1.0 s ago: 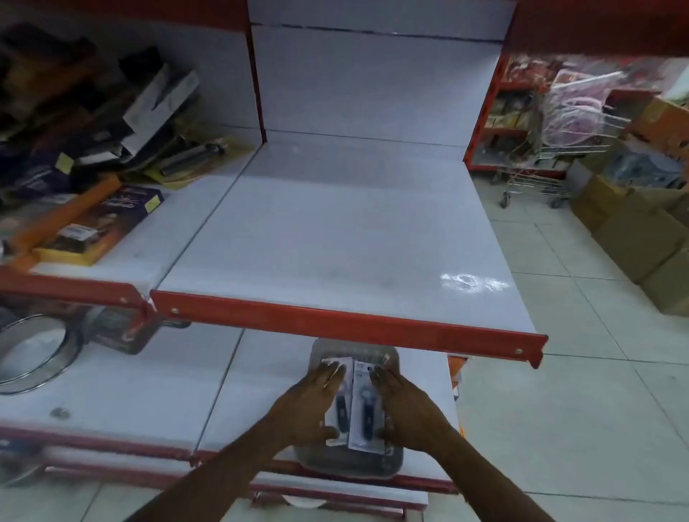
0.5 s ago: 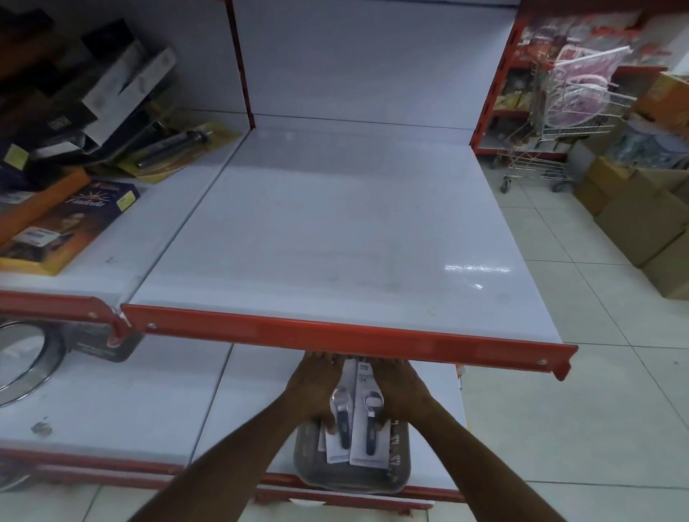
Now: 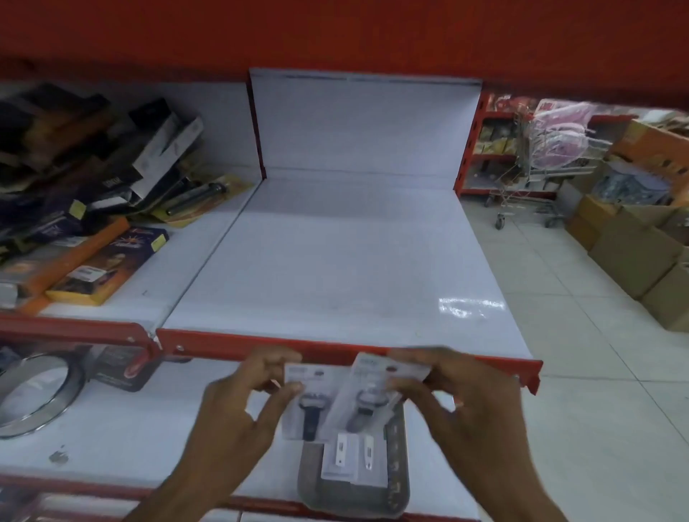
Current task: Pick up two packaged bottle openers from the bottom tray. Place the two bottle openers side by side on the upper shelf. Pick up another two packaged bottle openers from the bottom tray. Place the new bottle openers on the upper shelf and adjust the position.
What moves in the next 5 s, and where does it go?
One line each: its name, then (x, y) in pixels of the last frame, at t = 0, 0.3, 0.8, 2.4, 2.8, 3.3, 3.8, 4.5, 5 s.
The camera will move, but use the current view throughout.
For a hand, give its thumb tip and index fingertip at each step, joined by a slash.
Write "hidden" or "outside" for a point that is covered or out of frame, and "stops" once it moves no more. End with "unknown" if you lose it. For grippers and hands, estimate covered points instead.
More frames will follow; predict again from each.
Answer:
packaged black-handled bottle opener: (311, 407) (291, 277) (297, 300) (303, 306) stops
packaged black-handled bottle opener: (367, 401) (375, 273) (371, 308) stops
packaged white-handled bottle opener: (341, 449) (341, 449) (341, 449) (337, 457) (328, 450) (376, 322) (414, 298) (421, 316) (420, 316)
packaged white-handled bottle opener: (369, 453) (369, 453) (369, 453) (372, 454) (374, 446) (456, 317) (462, 304) (469, 322) (472, 325)
left hand: (302, 388)/(300, 368) (279, 229)/(271, 206) (293, 275)/(279, 255) (332, 464)/(340, 383) (325, 434)/(327, 425) (366, 262)/(358, 235) (417, 265)/(401, 236) (431, 344)/(427, 291) (399, 323)/(391, 263)
right hand: (393, 386)/(390, 365) (388, 220)/(382, 202) (371, 269)/(379, 244) (365, 468)/(365, 385) (384, 430)/(382, 421) (474, 246)/(474, 230) (467, 260)/(465, 254) (462, 314)/(457, 293) (451, 308)/(446, 281)

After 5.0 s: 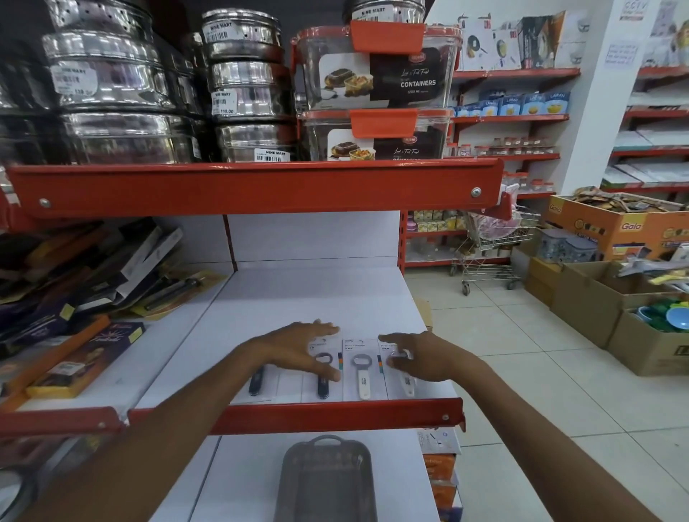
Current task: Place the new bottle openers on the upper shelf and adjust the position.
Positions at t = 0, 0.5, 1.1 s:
left hand: (342, 378)/(338, 328) (319, 392)/(321, 342) (325, 391)/(327, 340)
right hand: (386, 361)/(384, 339) (362, 376)/(366, 353) (362, 376)/(366, 353)

